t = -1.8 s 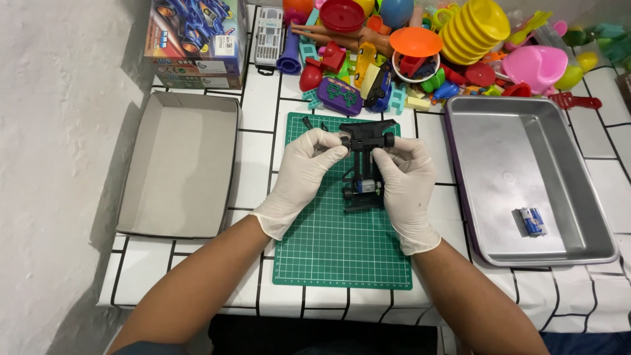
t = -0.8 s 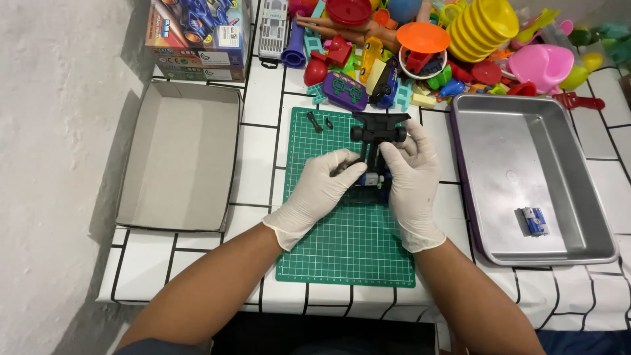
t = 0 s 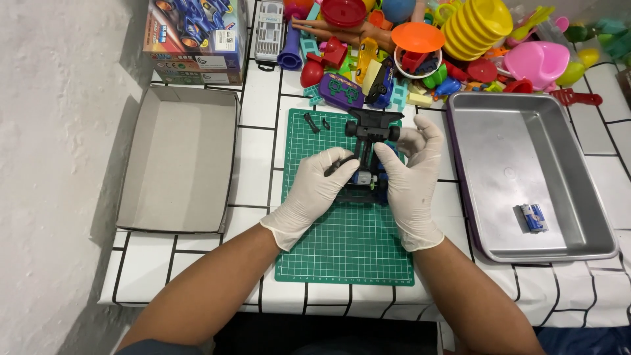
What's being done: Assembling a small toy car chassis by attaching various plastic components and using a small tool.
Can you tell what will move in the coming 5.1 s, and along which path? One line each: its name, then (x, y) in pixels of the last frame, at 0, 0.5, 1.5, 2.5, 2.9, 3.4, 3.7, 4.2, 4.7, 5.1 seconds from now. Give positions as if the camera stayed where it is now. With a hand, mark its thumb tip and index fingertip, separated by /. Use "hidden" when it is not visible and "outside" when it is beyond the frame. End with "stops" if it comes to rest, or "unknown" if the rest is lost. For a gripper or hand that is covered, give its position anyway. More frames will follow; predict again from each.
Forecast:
black toy car chassis: (368, 156) (365, 157) (363, 166) (302, 107) (304, 108) (313, 113) (302, 109) (293, 102) (275, 98) (276, 98)
left hand: (362, 162)/(360, 164) (357, 163)/(355, 163) (355, 168)/(353, 169) (292, 116)/(297, 121) (295, 116)/(299, 123) (304, 120)/(307, 128) (294, 117)/(299, 124) (284, 115)/(290, 121) (270, 113)/(275, 117) (271, 117)/(276, 121)
right hand: (372, 143)/(416, 118) (377, 144)/(417, 111) (378, 151)/(379, 118) (323, 182)/(318, 169) (325, 181)/(322, 179) (337, 185)/(339, 185) (333, 185)/(334, 186) (324, 194)/(323, 188) (334, 149)/(330, 139) (332, 131)/(329, 130)

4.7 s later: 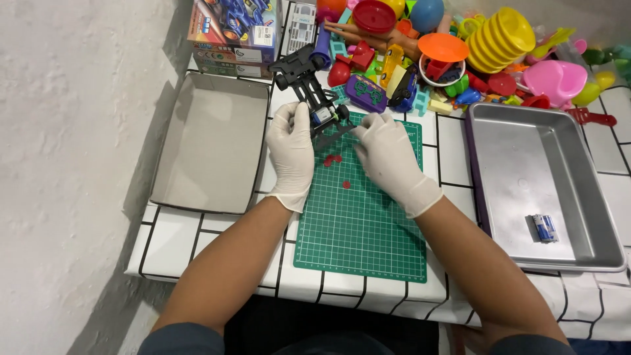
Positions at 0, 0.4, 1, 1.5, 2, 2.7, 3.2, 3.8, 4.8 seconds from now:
black toy car chassis: (310, 93) (312, 93) (362, 123) (372, 132) (375, 135) (374, 133) (373, 133) (368, 137) (367, 135)
black plastic side guard: hidden hidden (392, 132) (388, 134) (388, 134) (386, 134) (385, 134) (381, 139) hidden
left hand: (304, 106)/(308, 111) (305, 110)/(310, 114) (354, 131)/(356, 134) (366, 136)/(369, 125) (368, 140)/(371, 130) (364, 134)/(370, 128) (362, 133)/(367, 127) (368, 131)/(371, 134) (364, 130)/(365, 133)
right hand: (358, 146)/(355, 137) (358, 129)/(355, 128) (410, 129)/(400, 120) (392, 135)/(392, 124) (392, 130)/(391, 121) (385, 135)/(386, 122) (385, 135)/(385, 120) (378, 141)/(382, 127) (376, 139)/(383, 124)

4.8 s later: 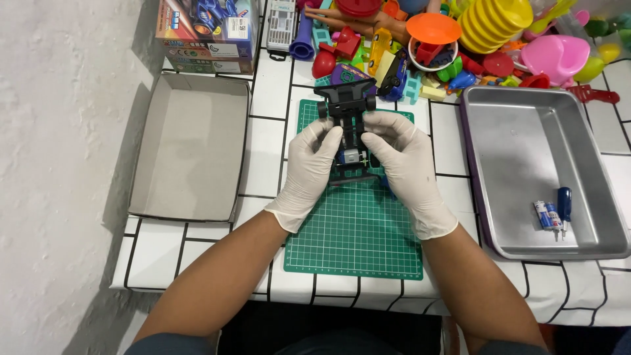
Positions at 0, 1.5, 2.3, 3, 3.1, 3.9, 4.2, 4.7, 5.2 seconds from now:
black toy car chassis: (350, 130) (358, 148) (359, 150) (352, 143) (340, 130) (316, 112) (359, 151) (370, 182) (369, 190)
black plastic side guard: hidden (377, 158) (377, 163) (370, 152) (359, 136) (339, 116) (376, 165) hidden hidden
small red roller: hidden (401, 112) (395, 113) (383, 99) (364, 81) (326, 57) (395, 114) (412, 163) (412, 174)
small red roller: hidden hidden hidden hidden hidden hidden (424, 101) (391, 127) (376, 142)
left hand: (346, 125)/(349, 128) (358, 144)/(359, 132) (360, 148)/(361, 131) (350, 138)/(351, 123) (337, 127)/(335, 117) (317, 107)/(313, 99) (362, 144)/(360, 134) (369, 178)/(370, 174) (372, 188)/(373, 183)
right hand: (361, 134)/(367, 117) (394, 117)/(402, 99) (390, 116)/(396, 100) (391, 115)/(401, 105) (392, 113)/(396, 103) (353, 147)/(348, 138) (423, 101)/(429, 89) (391, 126)/(392, 115) (376, 139)/(372, 131)

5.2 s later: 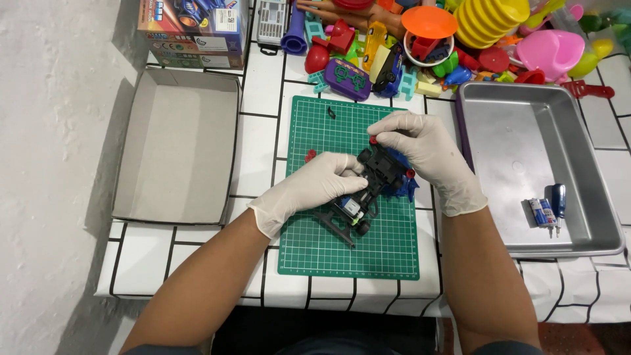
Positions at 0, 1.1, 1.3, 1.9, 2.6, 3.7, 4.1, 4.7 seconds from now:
black toy car chassis: (366, 189) (365, 187) (366, 186) (320, 120) (292, 102) (297, 94) (291, 74) (290, 79)
black plastic side guard: hidden hidden hidden (342, 124) (316, 104) (312, 81) (310, 70) (309, 75)
small red roller: (410, 174) (408, 172) (408, 171) (340, 68) (297, 45) (298, 42) (285, 22) (285, 28)
small red roller: (374, 140) (372, 140) (371, 139) (284, 80) (245, 76) (258, 70) (249, 55) (249, 60)
blue toy car body shell: (404, 178) (404, 178) (404, 178) (404, 178) (404, 178) (404, 178) (402, 155) (407, 138)
left hand: (369, 188)/(370, 182) (368, 187)/(368, 179) (367, 185)/(368, 177) (322, 115)/(320, 113) (289, 102)/(283, 105) (287, 80)/(292, 88) (279, 57)/(291, 64) (274, 69)/(286, 68)
right hand: (373, 137)/(369, 129) (377, 143)/(377, 133) (378, 139)/(374, 124) (425, 92)/(413, 129) (383, 110)/(379, 146) (517, 97)/(512, 64) (380, 162)/(407, 122) (400, 149)/(403, 129)

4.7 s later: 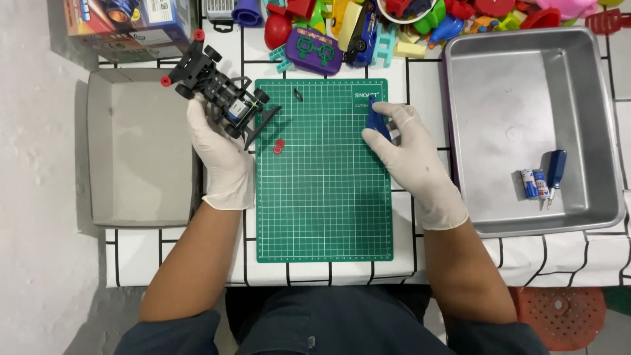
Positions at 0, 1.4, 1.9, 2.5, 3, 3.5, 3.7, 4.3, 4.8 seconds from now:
black toy car chassis: (219, 91) (234, 89) (234, 87) (214, 96) (219, 92) (231, 99) (236, 97) (251, 102) (247, 101)
black plastic side guard: (240, 82) (253, 82) (257, 82) (240, 90) hidden hidden hidden hidden hidden
small red roller: (198, 35) (218, 32) (219, 31) (196, 38) (199, 35) (220, 42) (226, 38) (244, 45) (241, 45)
small red roller: (166, 81) (186, 75) (183, 75) (158, 83) (163, 77) (176, 76) (181, 73) (198, 72) (195, 73)
small red roller: (279, 143) (279, 143) (279, 143) (279, 143) (279, 143) (287, 140) (291, 139) (302, 134) (301, 141)
blue toy car body shell: (378, 120) (372, 123) (369, 128) (341, 143) (205, 240) stops
left hand: (196, 85)/(212, 79) (213, 96)/(233, 73) (221, 84)/(240, 84) (189, 96)/(204, 86) (179, 110)/(203, 91) (188, 102)/(220, 87) (195, 103)/(221, 89) (239, 100)/(239, 88) (235, 102)/(236, 90)
right hand: (367, 135)/(374, 110) (334, 164)/(338, 131) (343, 159)/(339, 127) (385, 124)/(376, 97) (296, 155)/(288, 144) (279, 157)/(279, 151) (282, 148)/(287, 147) (302, 138)/(299, 125) (302, 142)/(298, 132)

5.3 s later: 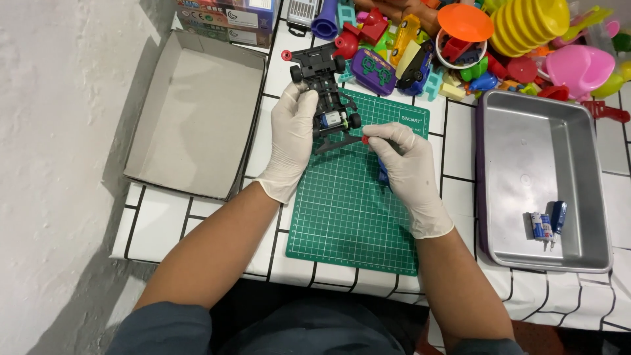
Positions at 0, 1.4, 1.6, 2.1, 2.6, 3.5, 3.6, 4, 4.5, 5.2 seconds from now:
black toy car chassis: (324, 95) (326, 93) (325, 93) (309, 80) (316, 79) (325, 86) stops
small red roller: (339, 42) (341, 42) (340, 42) (313, 27) (318, 27) (326, 37) stops
small red roller: (286, 55) (287, 55) (287, 55) (263, 49) (269, 48) (282, 58) stops
small red roller: (366, 140) (365, 138) (365, 138) (358, 118) (365, 115) (372, 121) stops
small red roller: (324, 148) (324, 148) (324, 148) (324, 148) (329, 149) (340, 151) stops
left hand: (319, 91)/(320, 80) (319, 91)/(321, 81) (318, 89)/(321, 79) (297, 82)/(298, 73) (308, 84)/(302, 69) (323, 93)/(313, 72) stops
right hand: (369, 139)/(365, 129) (358, 143)/(368, 131) (357, 145)/(368, 126) (336, 159)/(332, 149) (327, 157)/(329, 155) (334, 157)/(341, 146) (333, 157)/(341, 143) (334, 156)/(339, 141) (335, 157)/(340, 147) (338, 158)/(341, 139)

